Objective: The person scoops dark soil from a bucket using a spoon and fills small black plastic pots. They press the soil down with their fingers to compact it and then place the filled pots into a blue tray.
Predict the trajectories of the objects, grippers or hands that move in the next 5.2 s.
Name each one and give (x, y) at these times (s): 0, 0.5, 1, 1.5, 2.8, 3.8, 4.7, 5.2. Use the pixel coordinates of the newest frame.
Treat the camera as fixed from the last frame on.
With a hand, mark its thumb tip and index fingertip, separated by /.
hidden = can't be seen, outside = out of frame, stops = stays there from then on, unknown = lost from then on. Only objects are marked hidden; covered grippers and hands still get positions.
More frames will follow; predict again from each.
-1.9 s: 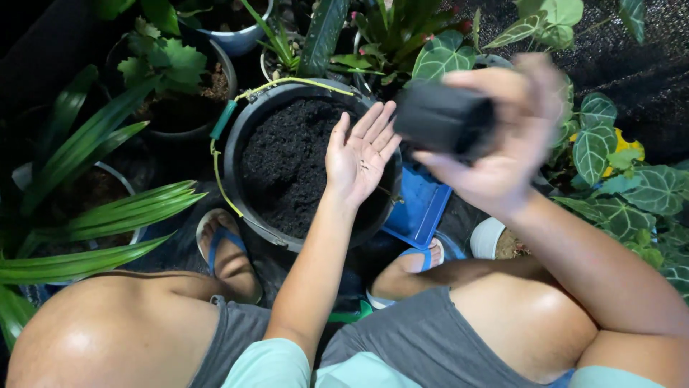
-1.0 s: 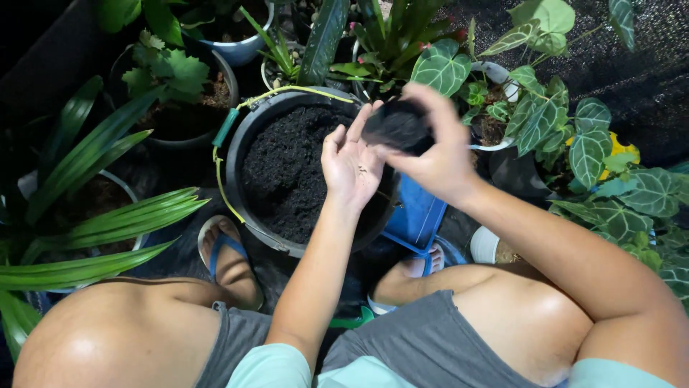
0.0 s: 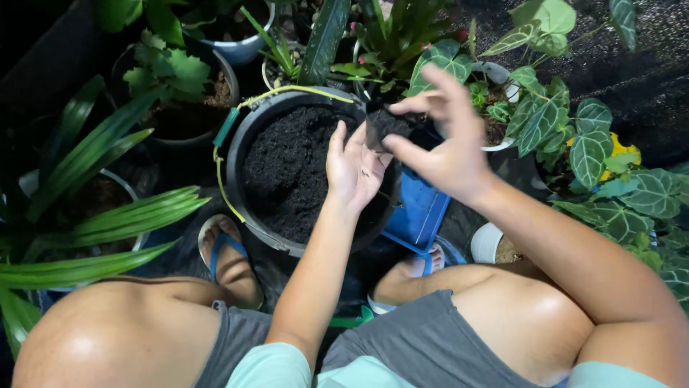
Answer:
small black plastic pot: (385, 130) (375, 144) (449, 114) (366, 129) (390, 132) (336, 132) (322, 128) (312, 119)
metal spoon: (389, 198) (389, 198) (389, 198) (389, 198) hidden (369, 180) (337, 184) (339, 181)
left hand: (340, 121)/(377, 113) (352, 117)/(371, 104) (338, 118)/(378, 107) (335, 124)/(349, 101) (338, 127)/(367, 113) (299, 110)/(329, 102) (288, 108)/(318, 111) (279, 104)/(307, 102)
right hand: (390, 140)/(431, 64) (382, 165)/(412, 87) (424, 147)/(547, 61) (374, 166)/(395, 99) (378, 158)/(410, 76) (392, 192)/(396, 186) (344, 190)/(347, 182) (339, 183)/(346, 182)

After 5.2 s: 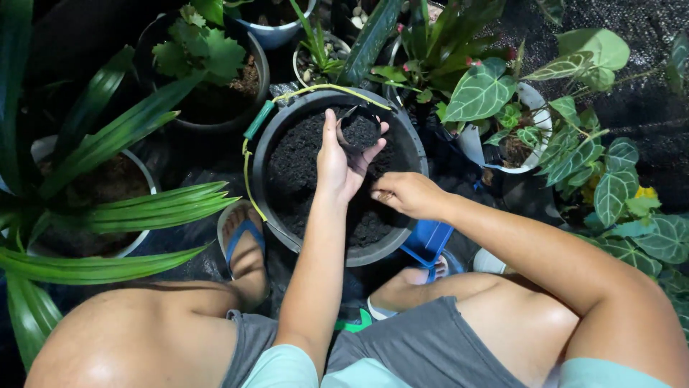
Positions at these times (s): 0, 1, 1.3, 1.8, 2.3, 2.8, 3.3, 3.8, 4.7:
small black plastic pot: (358, 130) (359, 134) (344, 134) (343, 121) (349, 121) (381, 130) (412, 143) (390, 131) (385, 135)
metal spoon: (376, 195) (401, 157) (401, 162) (376, 155) (397, 155) (440, 135) (459, 126) (425, 125) (429, 131)
left hand: (327, 110)/(356, 112) (328, 112)/(354, 106) (311, 110)/(333, 99) (311, 111)/(328, 99) (315, 108)/(333, 93) (353, 115)/(366, 103) (389, 126)/(404, 123) (365, 118)/(379, 120) (362, 122)/(374, 106)
right hand: (375, 197)/(380, 196) (418, 167)/(413, 161) (416, 159)/(412, 153) (401, 164)/(390, 159) (432, 145)/(419, 145) (507, 124)/(486, 123) (507, 139)/(493, 132) (470, 177)/(459, 166) (485, 178)/(471, 169)

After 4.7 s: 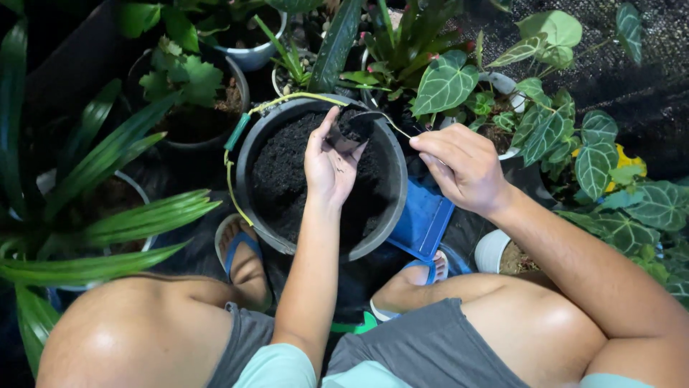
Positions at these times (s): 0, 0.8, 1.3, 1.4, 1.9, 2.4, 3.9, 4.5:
small black plastic pot: (350, 130) (325, 121) (340, 131) (351, 131) (420, 136) (387, 143) (404, 150) (390, 143)
metal spoon: (388, 121) (393, 126) (375, 186) (400, 194) stops
left hand: (326, 121)/(337, 106) (300, 114)/(307, 99) (309, 115)/(325, 104) (320, 117)/(335, 104) (357, 132)/(376, 118) (356, 130)/(373, 117) (365, 125)/(395, 131) (364, 121)/(386, 120)
right hand: (426, 150)/(413, 143) (416, 144)/(410, 138) (382, 199)/(381, 181) (385, 172)/(379, 140) (404, 159)/(444, 84) (399, 177)/(425, 94) (398, 175)/(405, 123) (398, 173)/(418, 101)

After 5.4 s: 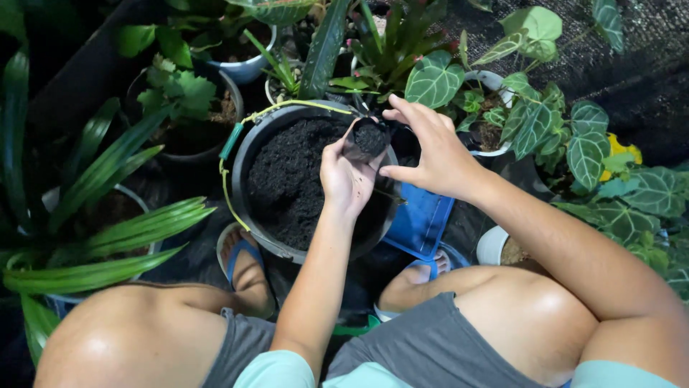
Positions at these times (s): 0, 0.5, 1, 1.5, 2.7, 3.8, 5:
small black plastic pot: (367, 140) (390, 148) (367, 147) (426, 120) (358, 140) (375, 141) (375, 156)
left hand: (336, 135)/(357, 118) (331, 130)/(380, 129) (338, 130)/(359, 118) (330, 134)/(366, 118) (333, 133)/(350, 132) (348, 137)/(370, 132) (340, 124)/(385, 146)
right hand: (384, 175)/(392, 95) (385, 177)/(396, 98) (372, 179)/(389, 96) (408, 149)/(493, 68) (386, 174)/(396, 101) (390, 173)/(410, 88) (383, 183)/(395, 97)

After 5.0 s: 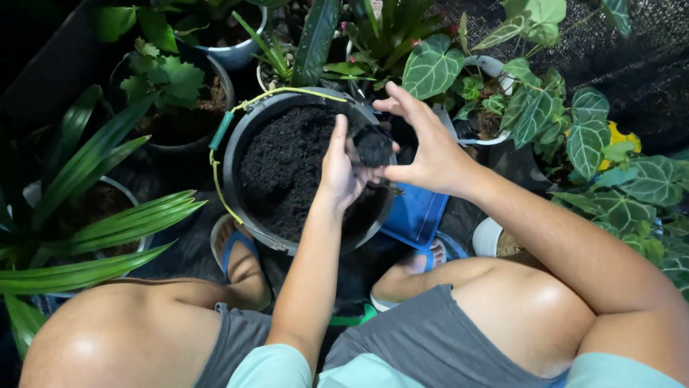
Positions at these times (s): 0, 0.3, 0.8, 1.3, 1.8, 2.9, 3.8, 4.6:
small black plastic pot: (370, 148) (387, 141) (362, 138) (436, 123) (372, 136) (381, 142) (361, 139) (431, 131)
left hand: (333, 115)/(380, 137) (326, 122)/(373, 120) (332, 121)/(365, 111) (330, 124)/(372, 111) (341, 124)/(369, 121) (352, 122)/(378, 119) (332, 127)/(360, 114) (336, 129)/(372, 116)
right hand: (378, 175)/(390, 85) (380, 169)/(397, 81) (377, 174)/(390, 88) (413, 153)/(528, 64) (392, 175)/(398, 87) (389, 179)/(401, 95) (399, 172)/(406, 87) (401, 156)/(436, 91)

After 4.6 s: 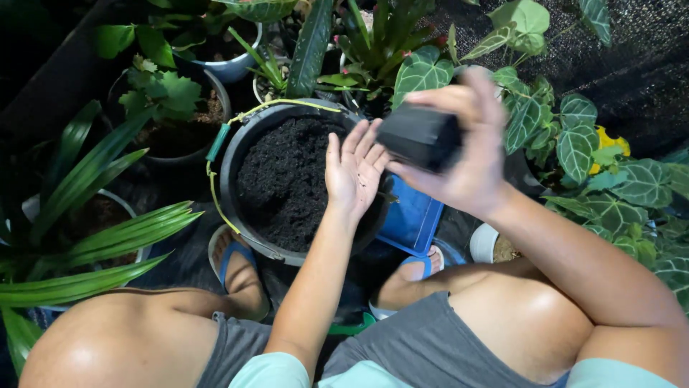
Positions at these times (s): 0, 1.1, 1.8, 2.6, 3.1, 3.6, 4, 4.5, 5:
small black plastic pot: (420, 137) (364, 150) (290, 137) (285, 137) (284, 135) (287, 134) (294, 136) (310, 139) (338, 140)
metal spoon: (385, 195) (385, 195) (365, 185) (331, 151) (333, 172) (359, 152) (374, 144) (378, 127) (361, 117)
left hand: (330, 136)/(366, 123) (330, 129)/(366, 126) (262, 123)/(283, 118) (257, 126)/(278, 117) (253, 126)/(270, 114) (257, 123)/(273, 115) (266, 123)/(281, 119) (282, 125)/(296, 115) (310, 132)/(325, 119)
right hand: (392, 161)/(424, 99) (378, 179)/(395, 90) (381, 211)/(386, 186) (347, 159)/(340, 150) (349, 167)/(344, 168) (382, 137)/(378, 140) (398, 130)/(393, 130) (418, 107)/(410, 108) (382, 137)/(370, 129)

